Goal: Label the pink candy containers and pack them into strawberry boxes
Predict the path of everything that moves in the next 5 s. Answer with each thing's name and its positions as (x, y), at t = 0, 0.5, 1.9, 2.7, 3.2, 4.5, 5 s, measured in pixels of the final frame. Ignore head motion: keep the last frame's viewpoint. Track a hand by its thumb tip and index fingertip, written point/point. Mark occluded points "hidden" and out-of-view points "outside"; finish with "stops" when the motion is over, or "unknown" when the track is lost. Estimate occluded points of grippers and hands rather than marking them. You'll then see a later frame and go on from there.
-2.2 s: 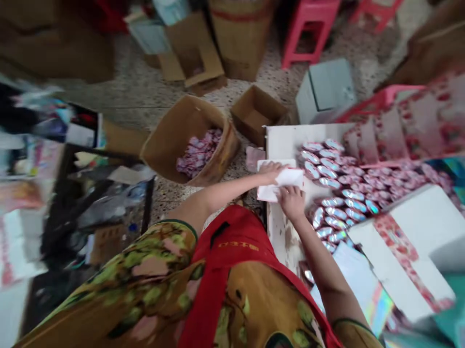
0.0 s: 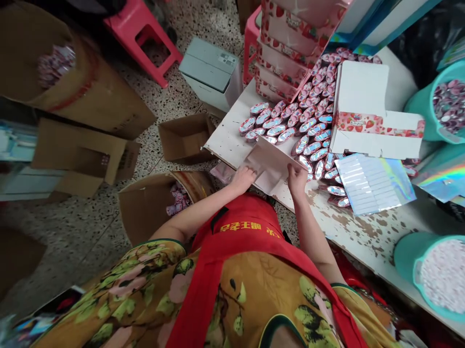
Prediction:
pink strawberry box: (270, 166) (269, 164) (267, 168) (263, 155) stops
small bunch of pink candy containers: hidden hidden hidden (305, 179) (304, 179) (251, 149) (251, 149)
left hand: (251, 176)/(253, 175) (250, 171)/(255, 168) (258, 174)/(254, 173) (304, 185)/(310, 166) (308, 183)/(307, 166) (320, 184)/(325, 159) (318, 179)/(320, 162)
right hand: (291, 166)/(293, 166) (258, 168)/(264, 165) unknown

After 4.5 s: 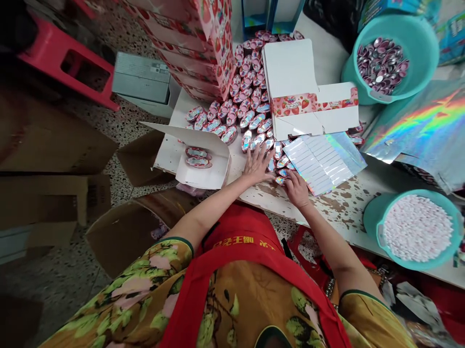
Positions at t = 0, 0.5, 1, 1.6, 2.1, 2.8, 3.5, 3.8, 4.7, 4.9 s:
pink strawberry box: (202, 159) (202, 159) (202, 159) (202, 159) (200, 159) (198, 163) (205, 159) (208, 161) (203, 162) (215, 170)
small bunch of pink candy containers: (198, 157) (198, 157) (198, 157) (198, 157) (198, 157) (198, 157) (198, 157) (198, 157) (197, 153) (209, 160)
small bunch of pink candy containers: (280, 170) (281, 172) (281, 173) (272, 181) (211, 166) (209, 164) (211, 163) (211, 163) (207, 162) (219, 169)
small bunch of pink candy containers: hidden hidden hidden (252, 140) (252, 140) (252, 140) (248, 153) (210, 179) (208, 176) (218, 185)
left hand: (273, 174)/(270, 148) (271, 170)/(268, 151) (270, 163)/(269, 151) (264, 181)/(262, 163) (197, 179)/(204, 168) (212, 184)/(218, 176) (188, 168)/(178, 159) (186, 168)/(184, 160) (180, 156)/(184, 150) (191, 159)/(196, 152)
right hand: (283, 185)/(284, 182) (281, 186)/(284, 174) (279, 186)/(283, 174) (274, 188)/(284, 175) (199, 175)/(206, 150) (238, 158)/(248, 150) (245, 161)/(258, 146) (210, 188)/(216, 162) (216, 167)/(228, 162) (230, 172)/(234, 174)

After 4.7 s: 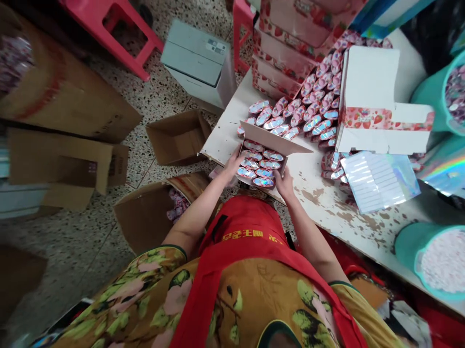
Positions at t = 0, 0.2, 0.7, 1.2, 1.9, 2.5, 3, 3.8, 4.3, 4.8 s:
pink strawberry box: (260, 162) (271, 172) (290, 177) (289, 174) (285, 177) (291, 183) (297, 187) (290, 181) (291, 181) (291, 177)
small bunch of pink candy containers: (253, 151) (264, 160) (284, 161) (283, 162) (283, 163) (289, 171) hidden hidden hidden hidden
small bunch of pink candy containers: (262, 162) (273, 171) (298, 175) (297, 173) (294, 175) (296, 183) hidden hidden hidden hidden
small bunch of pink candy containers: (264, 178) (274, 189) (295, 191) (296, 195) (289, 192) (289, 197) hidden hidden hidden hidden
left hand: (242, 152)/(242, 145) (255, 159)/(255, 151) (291, 183)/(292, 166) (304, 189)/(318, 186) (286, 170)/(292, 162) (283, 173)/(285, 162) (288, 169)/(292, 160) (282, 198)/(298, 186) (282, 202)/(299, 190) (291, 203)/(304, 186)
right hand: (277, 170)/(282, 166) (288, 178)/(285, 179) (294, 198)/(313, 191) (289, 202)/(306, 195) (298, 182)/(309, 171) (302, 190)/(315, 182) unknown

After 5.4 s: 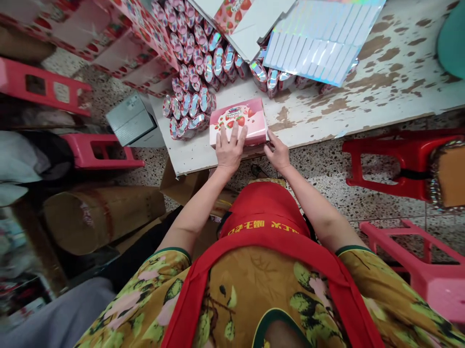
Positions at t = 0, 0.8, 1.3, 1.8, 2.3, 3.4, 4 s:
left hand: (241, 145)/(244, 127) (254, 142)/(245, 128) unknown

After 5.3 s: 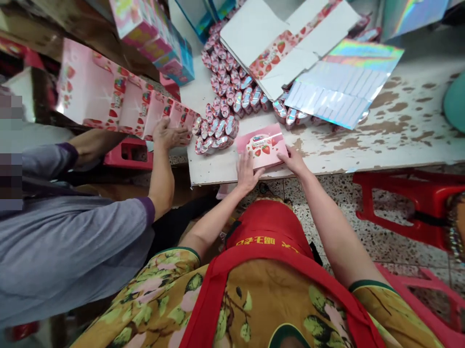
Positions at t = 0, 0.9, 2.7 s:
pink strawberry box: (262, 148) (203, 174) (206, 174)
stack of flat strawberry box blanks: (280, 46) (280, 46) (288, 32)
left hand: (261, 168)/(254, 153) (195, 182)/(193, 180) (262, 42)/(262, 50)

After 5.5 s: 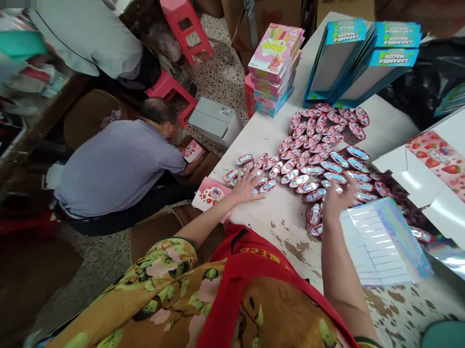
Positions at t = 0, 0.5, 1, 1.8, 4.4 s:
large pile of pink candy containers: (323, 150) (319, 147) (319, 152) (320, 166) (315, 182)
cluster of pink candy containers: (248, 172) (247, 172) (243, 170) (258, 167) (258, 167)
stack of blue display boxes: (336, 60) (336, 60) (336, 60) (336, 60) (346, 42)
stack of blue display boxes: (378, 64) (378, 64) (378, 64) (378, 64) (386, 47)
left hand: (263, 196)/(263, 173) (268, 192)/(272, 185) (260, 185)/(260, 177) (320, 103)/(319, 105) (366, 58)/(360, 52)
right hand: (318, 170)/(312, 162) (260, 160)/(262, 160) (277, 176)/(277, 178) (351, 115)/(362, 116) (353, 89)/(370, 84)

